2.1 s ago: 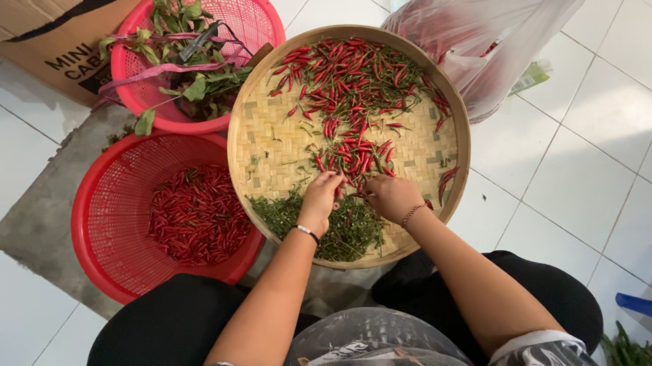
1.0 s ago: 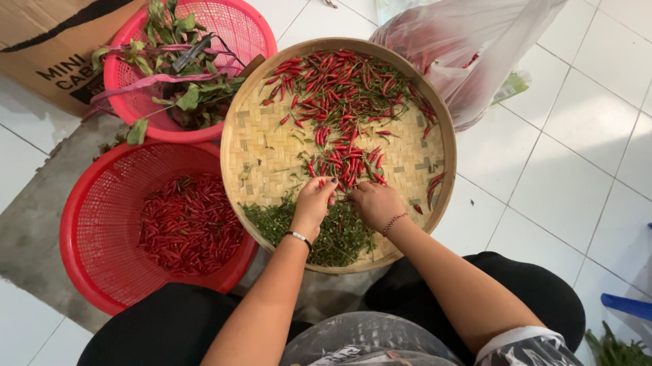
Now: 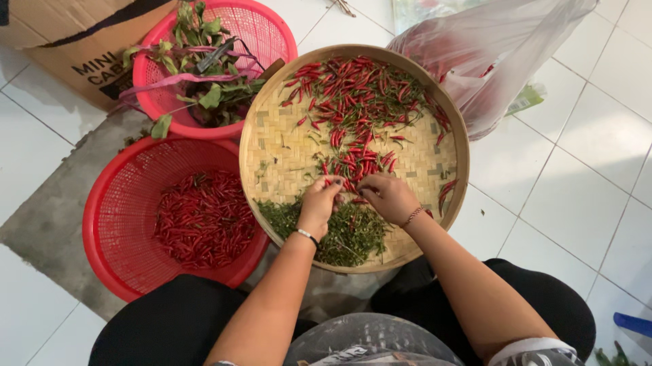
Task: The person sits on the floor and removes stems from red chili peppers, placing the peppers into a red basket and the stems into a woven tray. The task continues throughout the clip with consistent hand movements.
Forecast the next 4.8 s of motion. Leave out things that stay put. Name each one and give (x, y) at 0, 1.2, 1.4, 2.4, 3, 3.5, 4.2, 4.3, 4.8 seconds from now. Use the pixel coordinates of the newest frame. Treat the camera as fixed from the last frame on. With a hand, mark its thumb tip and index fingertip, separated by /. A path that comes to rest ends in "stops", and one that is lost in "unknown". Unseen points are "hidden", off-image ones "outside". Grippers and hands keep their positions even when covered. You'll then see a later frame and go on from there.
handful of red chili peppers: (334, 191) (351, 206) (340, 204) hidden (343, 198) (337, 198) (341, 196) (339, 194) (344, 202)
left hand: (339, 183)/(342, 182) (364, 205)/(363, 205) (345, 183)/(350, 190) (349, 184)/(351, 176) (354, 197)/(353, 193) (337, 177)/(342, 187) (360, 195)/(356, 201) (357, 192)/(353, 198) (349, 188)/(353, 189)
right hand: (364, 193)/(362, 189) (369, 189)/(369, 192) (374, 199)/(369, 192) (359, 181)/(358, 177) (358, 189)/(358, 188) (375, 194)/(382, 197) (366, 190)/(364, 192) (366, 187)/(363, 189) (372, 194)/(374, 200)

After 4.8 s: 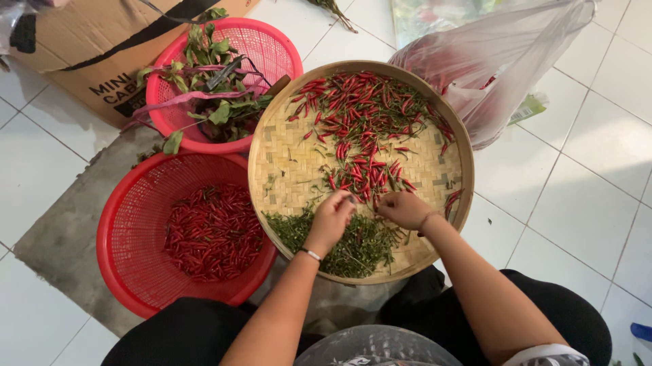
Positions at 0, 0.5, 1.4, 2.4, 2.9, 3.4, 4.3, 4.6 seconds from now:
handful of red chili peppers: hidden hidden hidden hidden hidden (342, 206) (362, 207) (367, 204)
left hand: (354, 201)/(358, 202) (359, 205)/(364, 203) (346, 193)/(354, 204) (200, 201)/(200, 200) (355, 202)/(347, 185) (336, 195)/(341, 196) (365, 197)/(370, 201) (379, 203)/(381, 197)
right hand: (377, 207)/(380, 212) (373, 208)/(372, 206) (390, 201)/(392, 195) (389, 209)/(390, 204) (378, 207)/(382, 202) (387, 186)/(392, 188) (414, 184)/(416, 184) (402, 182)/(404, 183)

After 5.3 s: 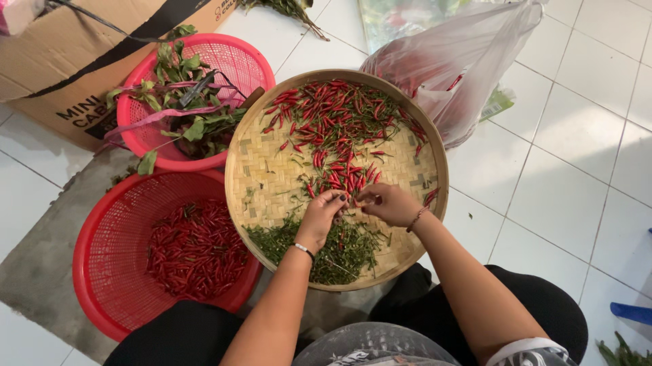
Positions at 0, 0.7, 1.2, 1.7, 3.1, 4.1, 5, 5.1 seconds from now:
handful of red chili peppers: (337, 206) (340, 212) (342, 217) (341, 213) (316, 216) (324, 220) stops
left hand: (343, 197)/(349, 198) (352, 206)/(353, 208) (346, 203)/(348, 203) (358, 214)/(357, 213) (309, 196)/(317, 205) (329, 206)/(333, 204) stops
right hand: (366, 208)/(362, 201) (362, 203)/(360, 204) (378, 203)/(381, 198) (361, 200)/(361, 207) (364, 195)/(369, 194) (357, 196)/(364, 196) (350, 209)/(357, 205) (352, 209)/(356, 207)

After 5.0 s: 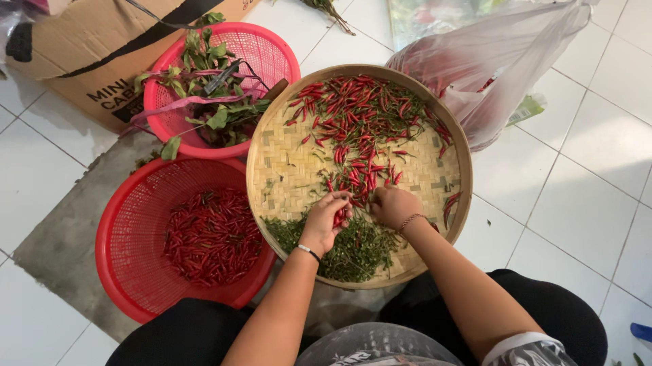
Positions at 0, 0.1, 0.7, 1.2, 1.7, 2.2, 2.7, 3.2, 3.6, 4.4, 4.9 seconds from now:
handful of red chili peppers: (340, 216) (342, 217) (341, 222) (336, 220) (338, 218) (342, 213) (338, 211) (332, 205) (335, 206) hidden hidden
left hand: (345, 200)/(350, 196) (348, 201)/(353, 198) (354, 207)/(355, 208) (340, 200)/(346, 201) (345, 199)/(348, 201) (346, 196)/(351, 193) (342, 192)/(347, 189) (332, 187)/(335, 197) (343, 197)/(347, 195) (198, 199)/(199, 194) (331, 195)/(332, 189)
right hand: (371, 205)/(377, 201) (372, 205)/(376, 203) (363, 199)/(365, 207) (375, 190)/(381, 187) (382, 193)/(386, 192) (378, 185)/(380, 183) (373, 185)/(375, 184) (376, 204)/(383, 202) (374, 183)/(380, 178) (349, 225)/(348, 222) (374, 201)/(378, 197)

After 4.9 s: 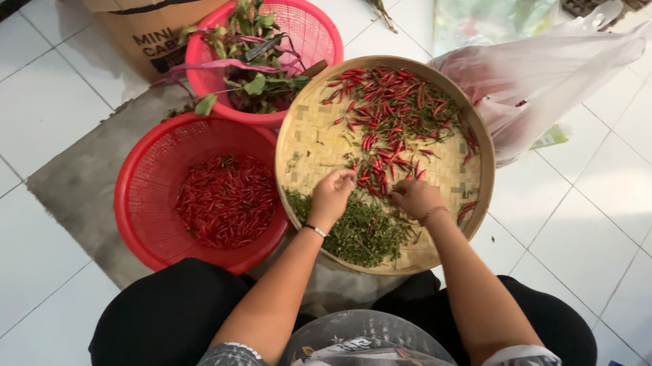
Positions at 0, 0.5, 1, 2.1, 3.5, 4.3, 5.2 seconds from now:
handful of red chili peppers: hidden hidden hidden (339, 185) (356, 194) (349, 185) (336, 186)
left hand: (353, 181)/(354, 175) (364, 185)/(363, 181) (362, 184)/(363, 180) (338, 172)/(340, 170) (359, 186)/(360, 182) (357, 184)/(358, 179) (337, 166)/(340, 175)
right hand: (392, 195)/(395, 192) (377, 189)/(383, 182) (400, 179)/(401, 178) (387, 196)/(389, 196) (378, 193)/(382, 193) (387, 174)/(386, 170) (369, 191)/(374, 188)

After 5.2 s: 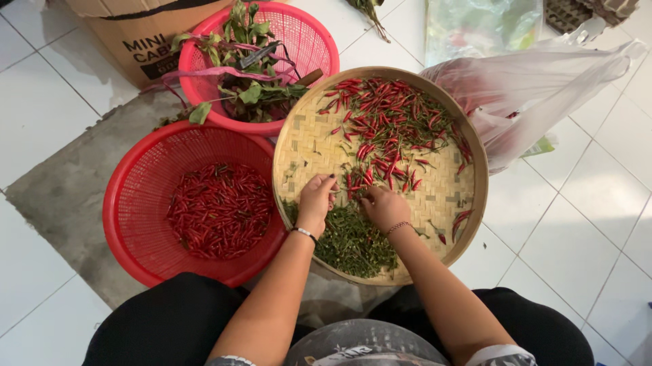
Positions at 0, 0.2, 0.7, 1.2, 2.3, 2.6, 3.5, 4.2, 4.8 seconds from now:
handful of red chili peppers: (331, 195) (340, 195) (343, 203) (346, 204) (349, 196) (356, 199) (342, 190) (344, 191) (350, 194)
left hand: (332, 176)/(335, 184) (342, 180)/(345, 187) (345, 185)/(348, 195) (348, 185)/(352, 190) (359, 192)/(360, 191) (372, 202)/(370, 199) (352, 185)/(353, 189) (358, 189)/(358, 187) (357, 187)/(362, 191)
right hand: (364, 200)/(368, 197) (368, 204)/(373, 202) (386, 170)/(388, 170) (380, 178)/(384, 175) (389, 196)/(389, 193) (381, 196)/(380, 197) (364, 207)/(369, 207) (368, 177)/(368, 181) (368, 181)/(367, 184)

